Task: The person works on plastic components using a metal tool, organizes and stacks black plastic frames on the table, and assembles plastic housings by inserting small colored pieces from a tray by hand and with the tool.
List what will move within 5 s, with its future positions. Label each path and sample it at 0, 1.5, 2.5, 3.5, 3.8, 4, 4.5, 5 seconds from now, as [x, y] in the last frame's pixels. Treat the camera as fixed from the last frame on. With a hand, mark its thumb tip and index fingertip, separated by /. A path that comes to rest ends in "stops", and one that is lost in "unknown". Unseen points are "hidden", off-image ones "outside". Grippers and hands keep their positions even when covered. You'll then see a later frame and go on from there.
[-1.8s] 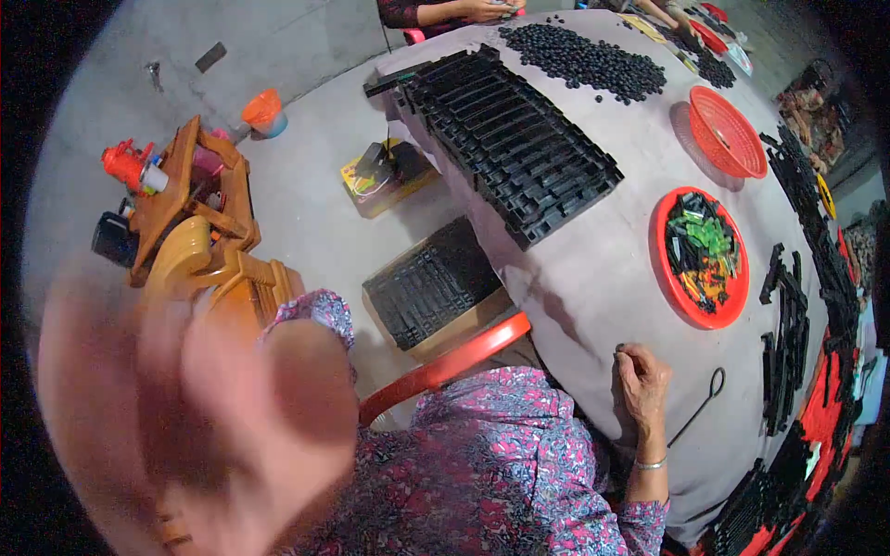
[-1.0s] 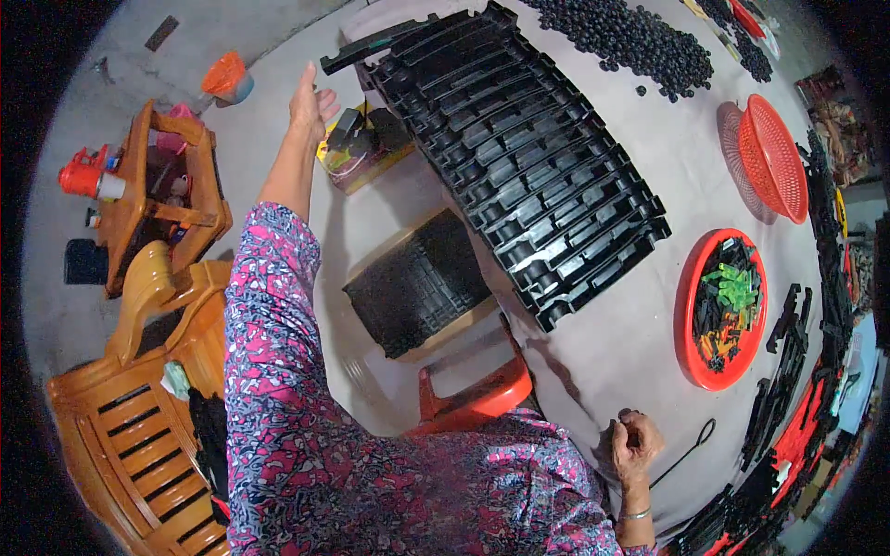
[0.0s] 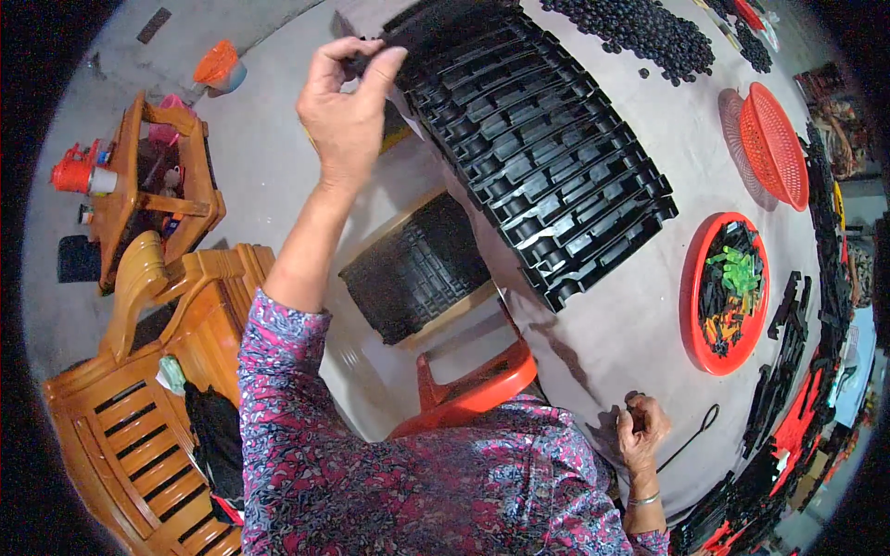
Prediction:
black plastic frame: hidden [351, 48] [346, 13] [463, 62] [468, 60] [474, 55] [486, 53] hidden
left hand: [393, 52]/[372, 49] [340, 55]/[330, 54] [322, 44]/[317, 42] [433, 88]/[424, 75] [433, 81]/[417, 52] [453, 83]/[442, 47] [471, 64]/[467, 27] [574, 430]/[590, 423]
right hand: [623, 413]/[632, 404] [623, 411]/[631, 408] [621, 407]/[630, 402] [613, 411]/[623, 406] [613, 410]/[624, 406] [614, 410]/[624, 407] [611, 405]/[623, 402] [610, 394]/[617, 390]

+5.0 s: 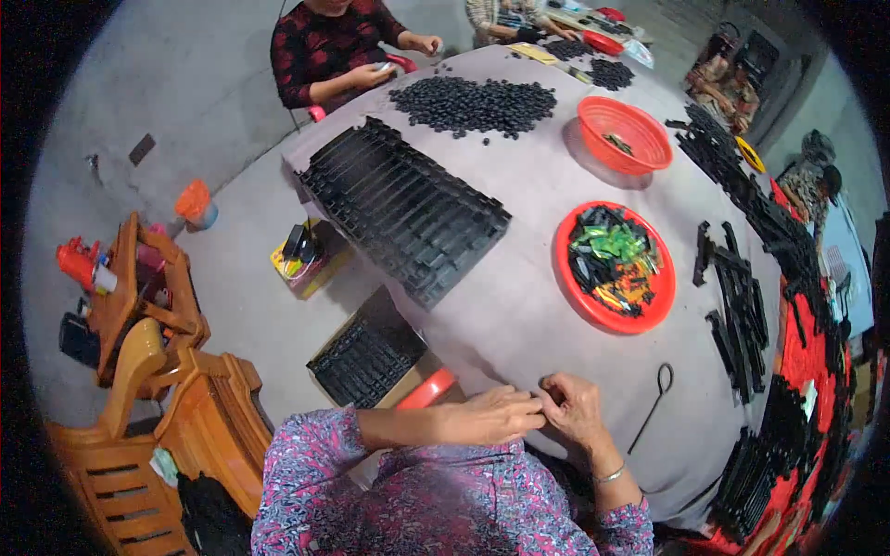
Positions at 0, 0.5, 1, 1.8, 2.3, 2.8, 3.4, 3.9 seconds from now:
left hand: [521, 435]/[533, 424] [503, 428]/[511, 424] [497, 431]/[519, 421] [501, 440]/[519, 429] [511, 430]/[521, 425] [507, 434]/[527, 426] [518, 437]/[536, 427] [519, 428]/[541, 415]
right hand: [541, 391]/[548, 386] [539, 383]/[546, 379] [537, 384]/[548, 382] [541, 388]/[548, 385] [551, 382]/[559, 381] [540, 384]/[549, 381] [448, 409]/[448, 358] [403, 411]/[403, 361]

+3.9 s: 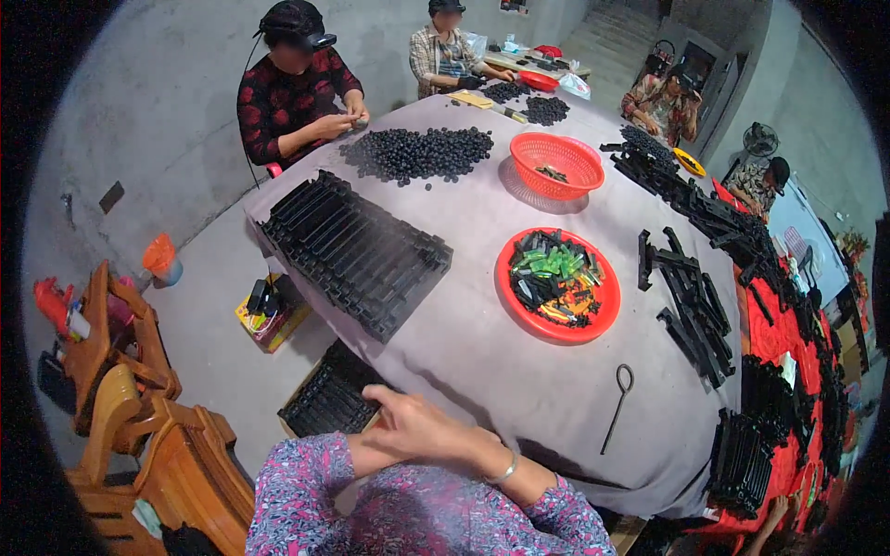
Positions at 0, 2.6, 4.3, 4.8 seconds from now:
right hand: [370, 438]/[364, 393] [376, 448]/[373, 438] [404, 439]/[413, 436] [473, 395]/[475, 383]

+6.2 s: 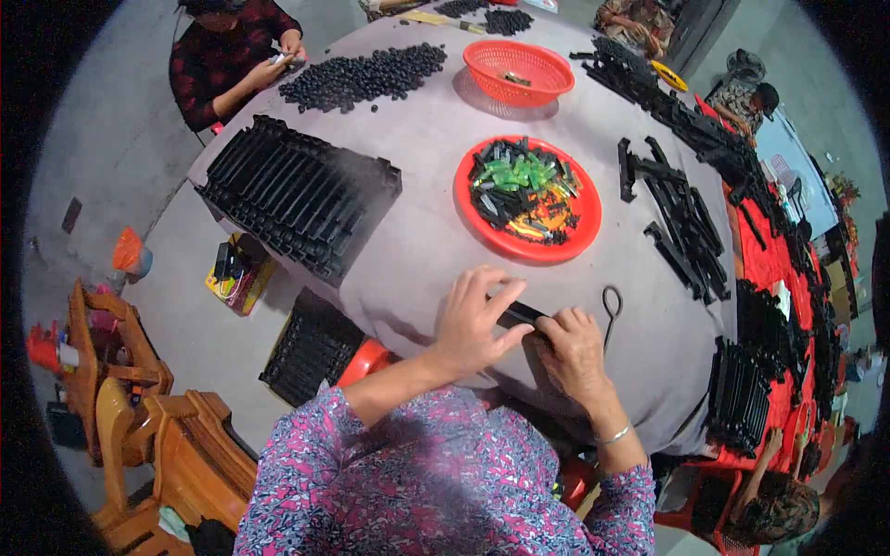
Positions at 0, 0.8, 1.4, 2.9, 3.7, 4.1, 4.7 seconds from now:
black plastic housing: [523, 313] [532, 330] [530, 328] [533, 329] [540, 343] [534, 342] [534, 349]
small green plastic piece: hidden hidden hidden hidden [569, 290] [580, 331] [557, 354]
left hand: [518, 322]/[516, 280] [506, 333]/[513, 306] [509, 334]/[515, 306] [518, 335]/[523, 309] [523, 350]/[531, 327] [514, 347]/[525, 310] [507, 353]/[518, 328]
right hand: [542, 341]/[543, 326] [571, 227]/[570, 219] [524, 207]/[526, 192] [549, 177]/[558, 175] [575, 296]/[575, 291] [591, 338]/[591, 330] [575, 363]/[578, 354]

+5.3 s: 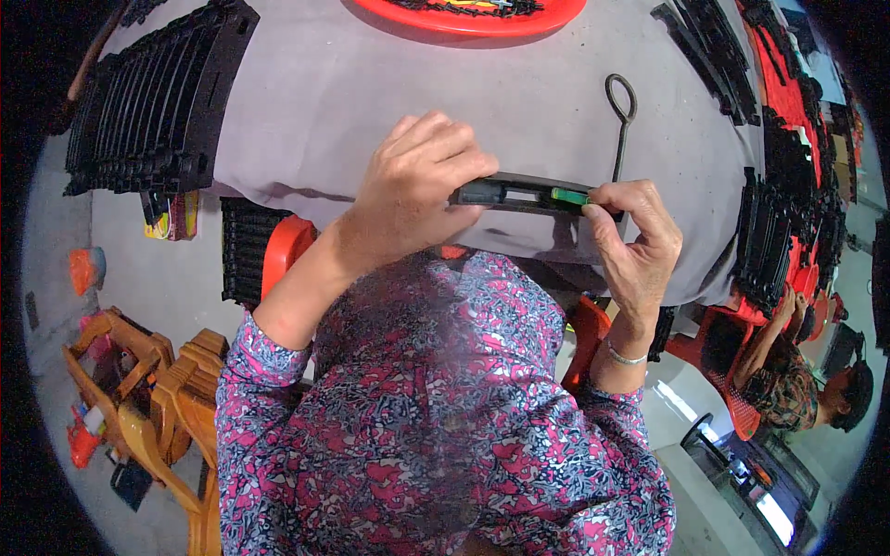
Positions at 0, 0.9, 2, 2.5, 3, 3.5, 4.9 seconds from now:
black plastic housing: [515, 193] [528, 183] [508, 171] [493, 177] [501, 175] [497, 171] [494, 150]
small green plastic piece: [569, 197] [513, 139] [550, 162] [508, 168] [499, 168] [499, 164] [486, 150]
left hand: [468, 195]/[481, 171] [510, 289]/[538, 233] [480, 198]/[489, 154] [476, 201]/[495, 151] [484, 203]/[500, 157] [481, 199]/[501, 139] [463, 186]/[474, 162]
right hand: [593, 210]/[600, 201] [544, 140]/[544, 134] [580, 175]/[583, 165] [541, 177]/[541, 166] [527, 173]/[530, 167] [529, 166]/[533, 163] [491, 183]/[503, 141]

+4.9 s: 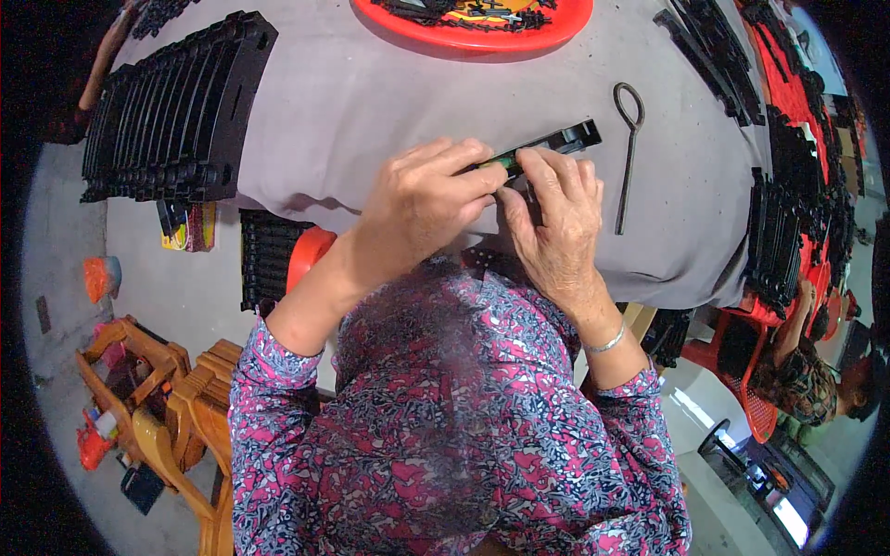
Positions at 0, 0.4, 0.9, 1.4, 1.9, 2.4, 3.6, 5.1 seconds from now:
black plastic housing: [512, 163] [506, 157] [503, 155] [503, 160] [500, 162] [513, 179] stops
metal rod tool with loop handle: [630, 154] [630, 154] [630, 154] [630, 154] [630, 154] [628, 155] [680, 162] [616, 182]
left hand: [483, 197]/[493, 174] [480, 194]/[490, 170] [478, 188]/[490, 174] [474, 192]/[479, 175] [473, 194]/[476, 169] [474, 205]/[488, 170] [482, 207]/[502, 166] [489, 208]/[502, 166]
right hand: [509, 194]/[519, 154] [508, 199]/[517, 150] [511, 197]/[513, 157] [531, 186]/[528, 158] [504, 198]/[492, 171] [636, 154]/[650, 147] [730, 102]/[693, 114] [636, 124]/[623, 177]

